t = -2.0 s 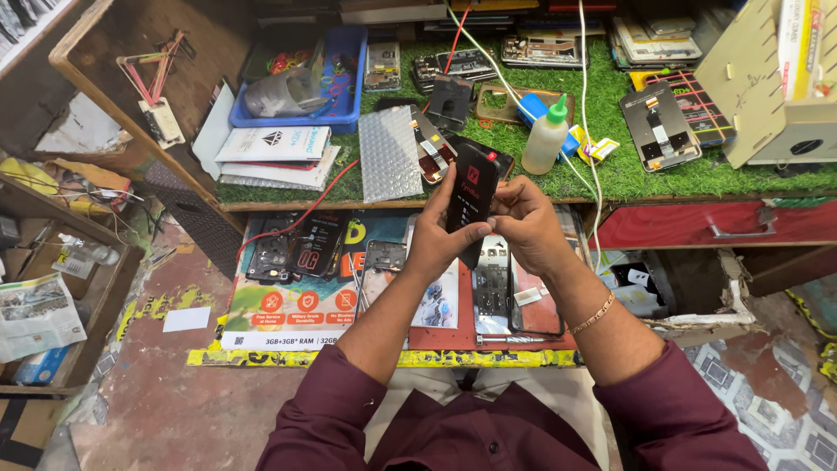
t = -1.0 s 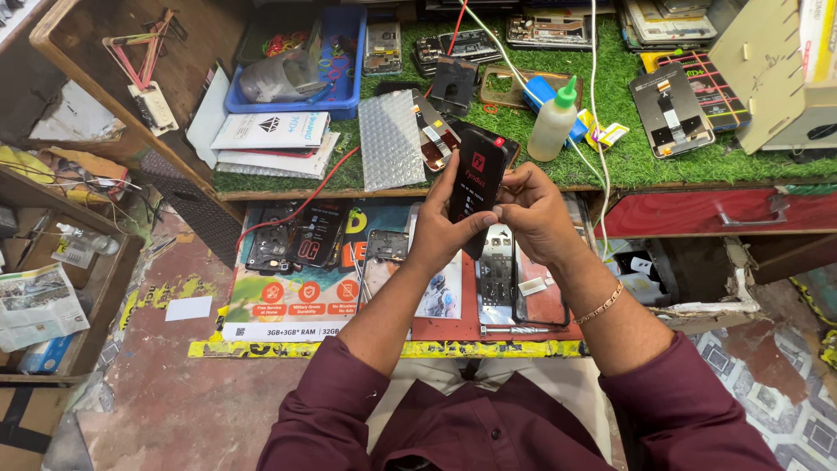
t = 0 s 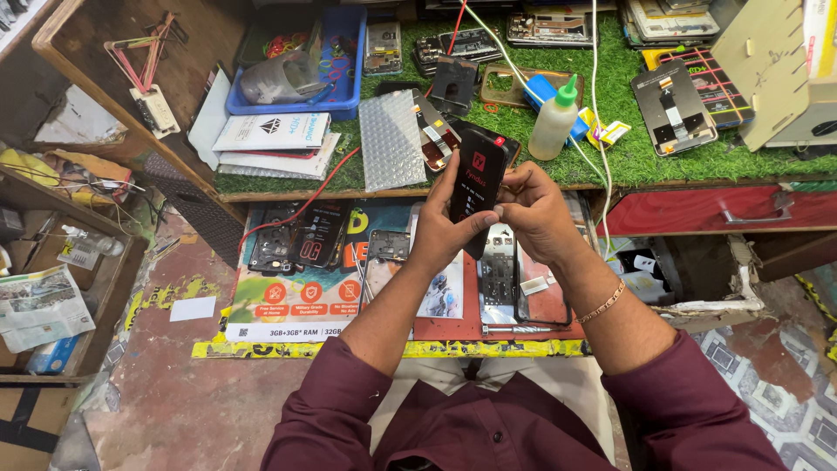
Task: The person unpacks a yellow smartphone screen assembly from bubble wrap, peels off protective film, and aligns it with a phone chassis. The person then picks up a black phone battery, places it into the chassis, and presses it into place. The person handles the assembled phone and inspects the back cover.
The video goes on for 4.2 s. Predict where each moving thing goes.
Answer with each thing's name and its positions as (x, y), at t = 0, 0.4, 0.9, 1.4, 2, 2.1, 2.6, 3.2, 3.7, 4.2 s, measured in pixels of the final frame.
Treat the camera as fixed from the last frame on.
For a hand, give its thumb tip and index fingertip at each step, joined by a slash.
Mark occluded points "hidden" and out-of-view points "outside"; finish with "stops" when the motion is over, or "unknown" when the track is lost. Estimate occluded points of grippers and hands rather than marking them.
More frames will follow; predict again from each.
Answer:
left hand: (498, 217)/(457, 151) (497, 218)/(456, 150) (496, 218)/(457, 150) (495, 217)/(456, 151) (469, 196)/(450, 154) (475, 198)/(464, 160) (473, 183)/(477, 177) (459, 179)/(492, 184) (454, 180)/(481, 189) (453, 180)/(482, 188)
right hand: (495, 208)/(506, 182) (495, 208)/(506, 181) (495, 208)/(505, 181) (495, 208)/(505, 181) (487, 202)/(497, 160) (487, 201)/(498, 156) (502, 175)/(491, 175) (503, 157)/(491, 161) (482, 189)/(489, 170) (484, 187)/(485, 166)

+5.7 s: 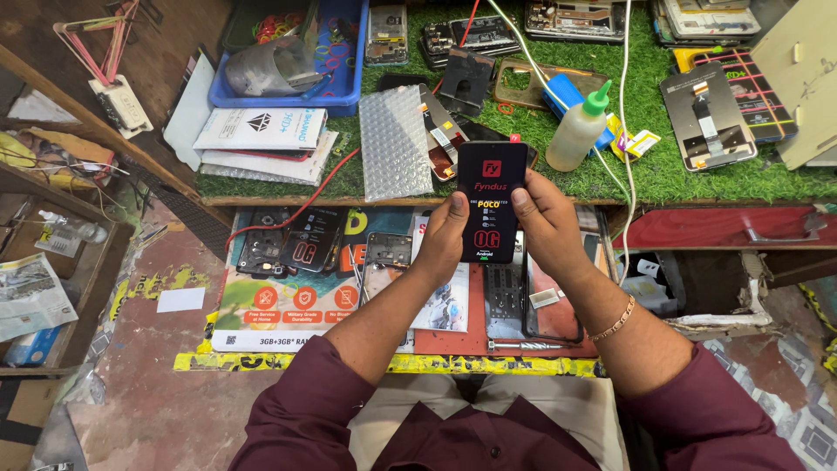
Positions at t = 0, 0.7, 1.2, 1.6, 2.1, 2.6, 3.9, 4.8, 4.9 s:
black smartphone with red-printed screen film: (489, 203) (494, 204) (498, 204) (495, 201) (472, 187) (476, 189) (479, 193) stops
left hand: (457, 192)/(492, 193) (462, 190)/(497, 192) (459, 187)/(504, 192) (451, 185)/(520, 202) (432, 185)/(494, 185) (438, 186)/(498, 190) (440, 187)/(502, 190) (440, 185)/(508, 185) (442, 186)/(511, 187)
right hand: (516, 189)/(500, 169) (520, 188)/(504, 170) (529, 185)/(507, 173) (528, 186)/(511, 163) (554, 192)/(516, 176) (557, 197)/(525, 201) (556, 179)/(532, 194) (531, 184)/(520, 163) (531, 183)/(517, 161)

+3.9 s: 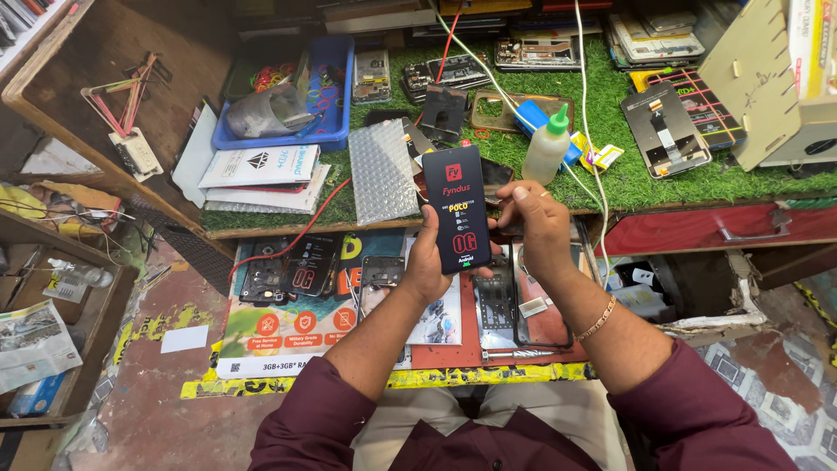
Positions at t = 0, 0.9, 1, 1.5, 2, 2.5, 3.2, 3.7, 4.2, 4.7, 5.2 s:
right hand: (524, 192)/(505, 207) (503, 198)/(492, 181) (503, 197)/(490, 180) (488, 207)/(485, 173) (486, 208)/(482, 175) (482, 213)/(482, 177) (477, 219)/(480, 182) (478, 218)/(480, 181) (477, 216)/(479, 179) (479, 217)/(482, 181) (480, 220)/(483, 185)

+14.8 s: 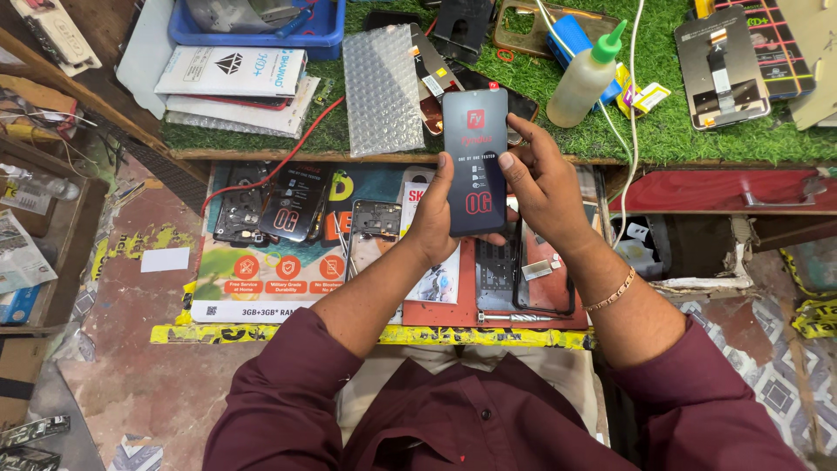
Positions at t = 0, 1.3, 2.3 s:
right hand: (504, 158)/(513, 119) (507, 157)/(515, 119) (530, 158)/(509, 136)

